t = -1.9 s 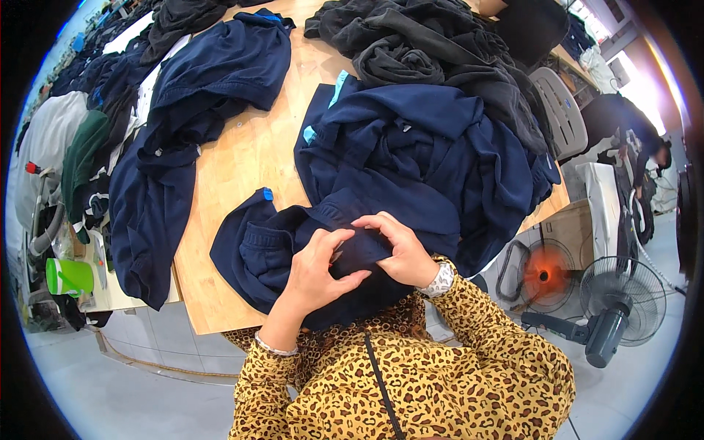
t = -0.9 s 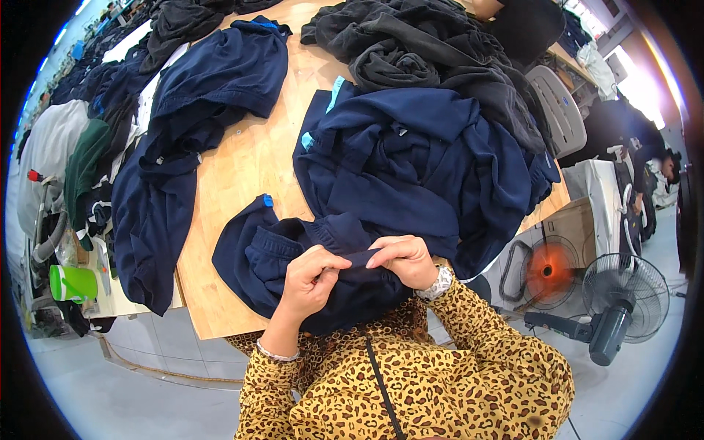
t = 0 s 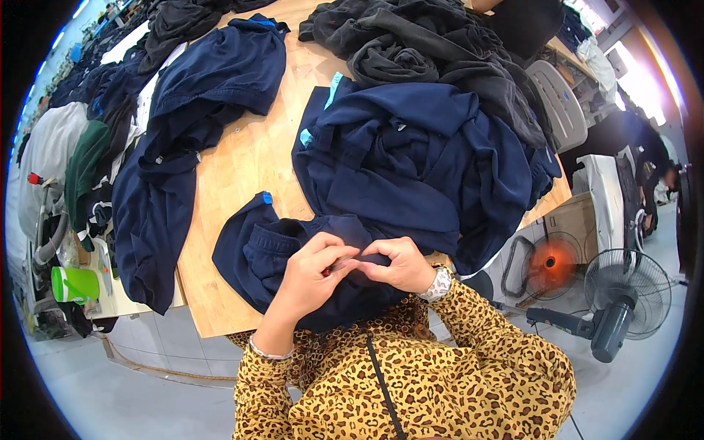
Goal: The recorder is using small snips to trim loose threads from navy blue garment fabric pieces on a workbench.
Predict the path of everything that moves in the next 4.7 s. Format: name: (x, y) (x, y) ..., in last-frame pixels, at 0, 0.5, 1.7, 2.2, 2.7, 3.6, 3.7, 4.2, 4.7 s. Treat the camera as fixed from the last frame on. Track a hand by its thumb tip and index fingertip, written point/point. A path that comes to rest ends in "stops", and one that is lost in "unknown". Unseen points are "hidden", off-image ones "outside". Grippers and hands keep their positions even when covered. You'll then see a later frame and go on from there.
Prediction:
navy blue shorts: (310, 262) (311, 263) (307, 258) (310, 258) (319, 273) (318, 278) (318, 278) (319, 271) (311, 264)
small red-handled thread snips: (329, 269) (335, 252) (342, 264) (353, 257) (331, 246) (352, 260) (352, 260) (319, 229) (356, 251)
left hand: (354, 264)/(352, 251) (357, 246)/(351, 252) (353, 273)/(335, 252) (361, 265)/(345, 252) (333, 256)/(323, 239) (354, 270)/(350, 256) (354, 270)/(350, 256) (338, 240)/(333, 225) (355, 245)/(355, 244)
right hand: (361, 267)/(360, 258) (360, 266)/(360, 253) (366, 254)/(364, 242) (367, 250)/(366, 238) (372, 266)/(366, 257) (373, 270)/(365, 258) (373, 270)/(365, 258) (369, 264)/(363, 254) (360, 256)/(359, 243)

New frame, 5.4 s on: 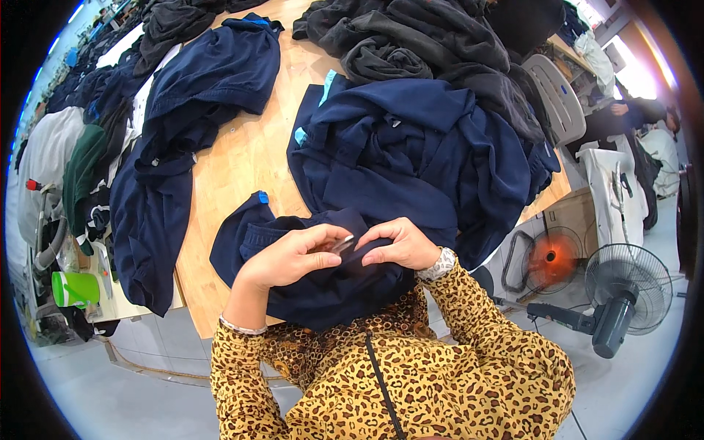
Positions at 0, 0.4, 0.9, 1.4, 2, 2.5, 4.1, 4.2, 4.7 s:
navy blue shorts: (317, 277) (316, 280) (315, 281) (312, 252) stops
small red-handled thread snips: (339, 244) (347, 254) (349, 255) (342, 277) (332, 296) (352, 284) (359, 252) (362, 252) (337, 260)
left hand: (340, 257)/(344, 237) (348, 267)/(345, 246) (348, 268)/(346, 250) (343, 264)/(342, 256) (333, 270)/(333, 268) (355, 263)/(355, 254) (369, 266)/(360, 234) (372, 267)/(362, 234) (363, 255)/(341, 233)
right hand: (364, 262)/(356, 250) (367, 263)/(359, 250) (368, 267)/(361, 253) (381, 246)/(377, 237) (397, 238)/(392, 236) (394, 249)/(382, 250) (382, 246)/(387, 240) stops

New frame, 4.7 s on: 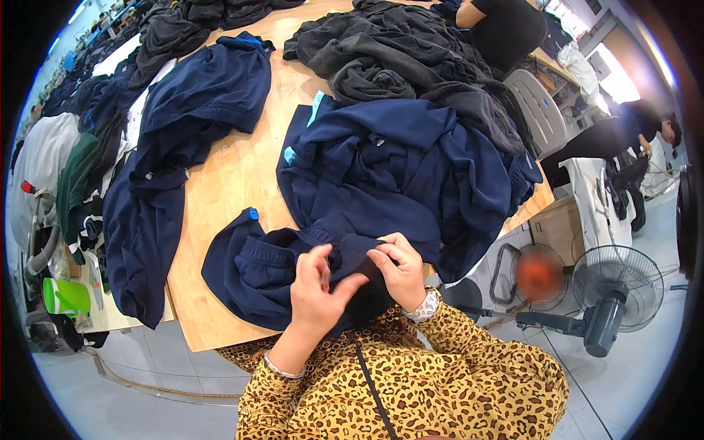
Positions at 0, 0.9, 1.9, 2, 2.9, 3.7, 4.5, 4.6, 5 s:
navy blue shorts: (306, 264) (303, 283) (308, 279) (308, 279) (295, 276) stops
small red-handled thread snips: (327, 273) (266, 265) (307, 290) (308, 290) (316, 281) hidden (348, 270) (328, 268) (326, 252)
left hand: (351, 268)/(330, 247) (290, 265)/(292, 272) (343, 295)/(340, 282) (344, 295)/(340, 284) (344, 280)/(342, 268) (345, 270)/(341, 272) (349, 263)/(346, 261) (347, 260)/(343, 261) (347, 255)/(348, 261)
right hand: (369, 256)/(370, 251) (355, 277)/(345, 272) (368, 280)/(360, 274) (366, 289)/(353, 269) (355, 283)/(352, 278) (350, 282)/(353, 273) (352, 277)/(348, 265) stops

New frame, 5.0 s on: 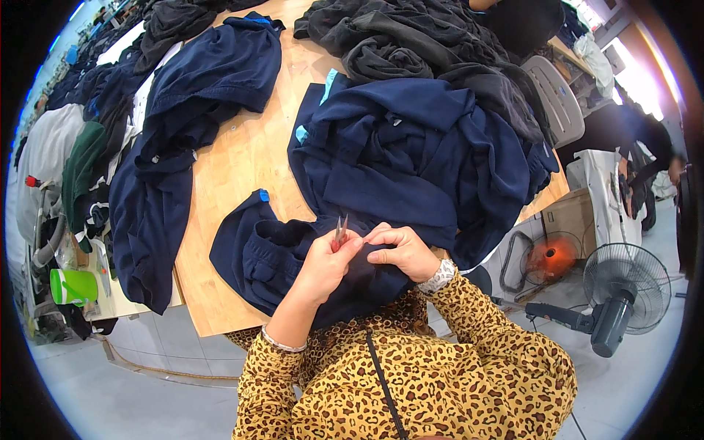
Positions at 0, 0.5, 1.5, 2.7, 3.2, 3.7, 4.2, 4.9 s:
navy blue shorts: (306, 262) (325, 272) (326, 277) (327, 280) (330, 272) stops
small red-handled thread snips: (339, 234) (338, 232) (360, 234) (354, 238) (325, 229) (326, 234) (323, 227) (325, 224)
left hand: (360, 238)/(361, 245) (357, 239)/(351, 222) (362, 248)/(360, 226) (372, 262)/(375, 225) (355, 257)/(343, 225) (356, 255)/(345, 227) (350, 247)/(341, 224) (349, 233)/(341, 228)
right hand: (368, 258)/(361, 249) (387, 243)/(372, 242) (387, 241)/(373, 236) (392, 257)/(387, 247) (389, 250)/(378, 228) (379, 247)/(373, 246) (384, 243)/(377, 243) (384, 262)/(372, 255)

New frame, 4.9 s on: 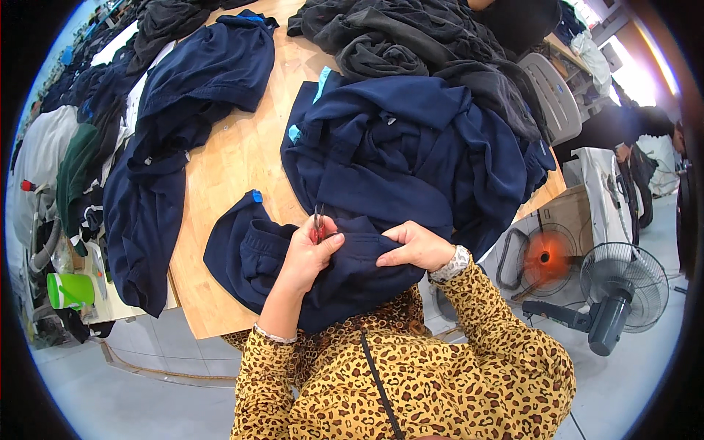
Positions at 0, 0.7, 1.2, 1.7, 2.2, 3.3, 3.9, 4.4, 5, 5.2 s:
navy blue shorts: (326, 273) (328, 275) (311, 266) (311, 266) (312, 264) (308, 267) (304, 265) stops
small red-handled thread snips: (319, 225) (323, 236) (335, 265) (327, 249) (331, 250) (329, 246) (337, 236) (341, 241) (343, 242) (338, 239)
left hand: (343, 234)/(335, 229) (344, 242)/(344, 238) (357, 259)/(355, 245) (357, 261)/(345, 248) (359, 267)/(354, 246) (354, 248)/(352, 244) (353, 235)/(349, 233) (350, 252)/(334, 227) (357, 251)/(336, 234) (350, 245)/(331, 228)
right hand: (379, 263)/(367, 256) (384, 267)/(372, 259) (372, 259)/(363, 257) (378, 256)/(374, 229) (372, 267)/(361, 241) (364, 254)/(359, 244) (359, 246)/(358, 239) (366, 233)/(369, 224) stops

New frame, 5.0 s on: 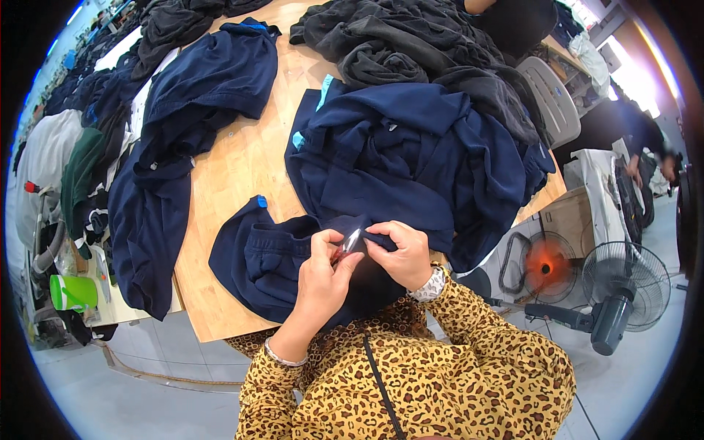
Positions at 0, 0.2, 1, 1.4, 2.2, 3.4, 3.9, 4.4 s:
navy blue shorts: (306, 266) (305, 266) (320, 277) (315, 274) (303, 261) (228, 296) (256, 242) (289, 244)
small red-handled thread snips: (347, 246) (341, 243) (327, 231) (369, 266) (329, 260) hidden (91, 238) (136, 252)
left hand: (360, 254)/(339, 238) (353, 249)/(334, 233) (352, 235)/(350, 239) (355, 264)/(354, 258) (343, 272)/(328, 242) (34, 298)/(36, 303) (110, 239)/(108, 247) (153, 246)/(151, 255)
right hand: (370, 241)/(373, 228) (371, 241)/(372, 230) (365, 250)/(363, 243) (363, 265)/(361, 256) (360, 258)/(359, 249) (433, 319)/(397, 281) (354, 144)/(369, 164) (363, 160)/(362, 177)

